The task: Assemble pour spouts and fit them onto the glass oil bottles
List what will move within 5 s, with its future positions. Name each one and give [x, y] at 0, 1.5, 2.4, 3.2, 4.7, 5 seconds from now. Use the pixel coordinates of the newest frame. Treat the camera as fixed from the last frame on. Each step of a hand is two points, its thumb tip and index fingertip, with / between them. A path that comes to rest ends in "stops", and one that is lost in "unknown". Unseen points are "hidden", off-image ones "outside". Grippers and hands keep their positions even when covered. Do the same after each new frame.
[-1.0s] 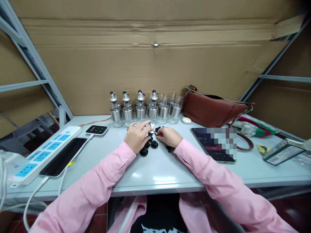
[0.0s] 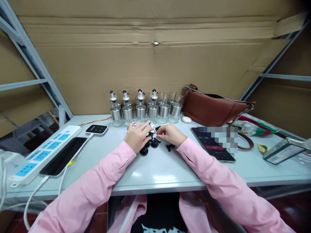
silver pour spout with black stopper: [152, 128] [152, 129] [154, 130] [155, 129] [157, 131] [158, 131]
black spout lever: [157, 131] [158, 126] [156, 127] [156, 125] stops
left hand: [149, 136]/[152, 131] [149, 137]/[153, 132] [151, 136]/[154, 132] [152, 137]/[154, 132] [156, 139]/[156, 132] [157, 140]/[157, 132]
right hand: [157, 136]/[156, 135] [160, 127]/[159, 126] [157, 126]/[160, 126] [157, 126]/[157, 125] [159, 125]/[156, 125] [160, 125]/[156, 128]

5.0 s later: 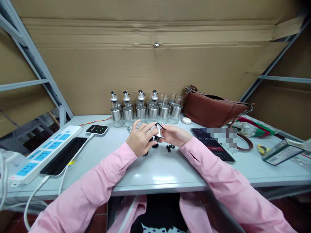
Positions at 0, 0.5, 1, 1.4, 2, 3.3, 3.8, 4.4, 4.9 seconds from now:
silver pour spout with black stopper: [158, 131] [159, 132] [159, 131] [158, 131] [159, 132] [175, 92] [167, 113] [169, 116] [169, 117]
black spout lever: [159, 126] [159, 126] [159, 126] [159, 124] [159, 125] [175, 89] [166, 106] [167, 109] [166, 111]
glass oil bottle with steel sleeve: [164, 111] [164, 111] [164, 111] [164, 111] [164, 111] [166, 105] [155, 139] [159, 142] [160, 143]
left hand: [157, 140]/[158, 133] [159, 141]/[159, 133] [159, 140]/[159, 133] [159, 141]/[158, 133] [159, 140]/[158, 133] [150, 135]/[148, 122] [158, 158]/[161, 140] [159, 162]/[165, 151] [162, 165]/[165, 152]
right hand: [160, 126]/[157, 128] [163, 128]/[158, 130] [162, 128]/[158, 130] [161, 128]/[157, 131] [162, 127]/[158, 130] [171, 93]/[172, 94] [168, 106]/[165, 115] [167, 110]/[166, 118] [167, 110]/[165, 118]

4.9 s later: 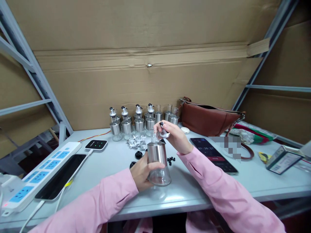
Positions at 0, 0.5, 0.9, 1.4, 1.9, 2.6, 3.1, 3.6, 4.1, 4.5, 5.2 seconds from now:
silver pour spout with black stopper: [164, 131] [164, 130] [165, 129] [166, 129] [167, 129] [167, 131] [164, 134] [164, 125] [163, 124] [159, 128] [161, 129]
black spout lever: [162, 125] [163, 124] [165, 126] [166, 126] [168, 125] [168, 126] [165, 128] [166, 119] [164, 119] [159, 123] [160, 122]
glass oil bottle with steel sleeve: [158, 158] [158, 158] [157, 159] [158, 159] [160, 164] [161, 165] [162, 163] [161, 161] [162, 161] stops
left hand: [163, 181]/[164, 167] [163, 182]/[164, 168] [163, 183]/[164, 168] [163, 184]/[164, 168] [165, 190]/[167, 177] [167, 197]/[165, 174] [169, 196]/[165, 171] [168, 191]/[165, 170] [168, 191]/[166, 171] stops
right hand: [162, 125]/[162, 132] [163, 123]/[162, 131] [157, 136]/[162, 132] [161, 135]/[162, 130] [164, 131]/[165, 129] [162, 133]/[161, 134] [159, 133]/[158, 134] [163, 126]/[167, 115] [163, 122]/[166, 118] [158, 130]/[160, 121] [155, 137]/[162, 125]

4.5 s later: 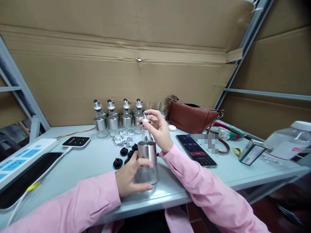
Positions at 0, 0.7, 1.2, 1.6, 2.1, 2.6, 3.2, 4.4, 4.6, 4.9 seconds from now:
silver pour spout with black stopper: [145, 121] [146, 122] [146, 123] [146, 123] [146, 125] [146, 126] [147, 126] [147, 98] [162, 95] [158, 103]
black spout lever: [145, 116] [146, 115] hidden hidden hidden hidden hidden [148, 91] [164, 89] [158, 98]
glass oil bottle with steel sleeve: [147, 157] [148, 158] [147, 158] [148, 158] [148, 158] [148, 158] [148, 158] [142, 125] [157, 115] [155, 118]
left hand: [152, 187]/[151, 167] [152, 189]/[152, 168] [152, 189]/[152, 168] [152, 189]/[152, 168] [153, 190]/[153, 169] [153, 190]/[153, 169] [152, 189]/[152, 169] [138, 156]/[144, 145] [138, 162]/[148, 155] [138, 164]/[147, 160]
right hand: [143, 122]/[147, 114] [140, 130]/[149, 118] [137, 134]/[146, 123] [138, 133]/[147, 124] [138, 132]/[147, 125] [138, 131]/[148, 126] [138, 130]/[147, 126] [140, 125]/[145, 115] [151, 116]/[159, 109] [151, 120]/[159, 112]

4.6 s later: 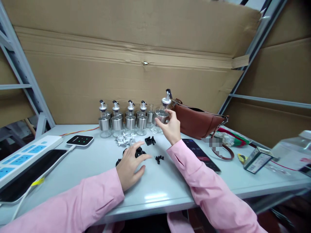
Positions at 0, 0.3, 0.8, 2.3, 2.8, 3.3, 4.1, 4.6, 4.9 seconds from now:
silver pour spout with black stopper: [167, 98] [162, 106] [159, 108] [154, 106] stops
black spout lever: [169, 93] [163, 101] [160, 104] [155, 103] stops
glass oil bottle with steel sleeve: [161, 118] [159, 120] [156, 123] [152, 122] stops
small silver spout nozzle: hidden hidden hidden hidden hidden hidden [135, 141] [137, 141] [140, 134]
left hand: [141, 164]/[151, 157] [141, 165]/[150, 162] [141, 165]/[149, 163] [141, 166]/[149, 163] [141, 166]/[149, 163] [141, 167]/[149, 165] [143, 167]/[149, 167] [143, 165]/[149, 164] [136, 148]/[136, 144]
right hand: [155, 119]/[163, 111] [154, 122]/[162, 115] [153, 125]/[160, 118] [155, 126]/[154, 118] [160, 124]/[161, 116] [162, 123]/[164, 116] [134, 141]/[135, 143] [137, 139]/[138, 142] [142, 134]/[142, 137]

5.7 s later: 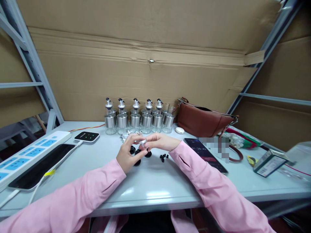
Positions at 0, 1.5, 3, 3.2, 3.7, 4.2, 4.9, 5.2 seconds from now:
small silver spout nozzle: [142, 143] [147, 149] [148, 144] stops
small black spout cap: hidden [160, 155] [151, 139] stops
left hand: [145, 149]/[145, 140] [148, 153]/[152, 147] stops
right hand: [144, 147]/[142, 150] [160, 155]/[157, 154] [151, 143]/[151, 139] [151, 138]/[149, 133] [151, 142]/[150, 137] [152, 135]/[146, 133] [151, 137]/[145, 140] [152, 138]/[145, 140]

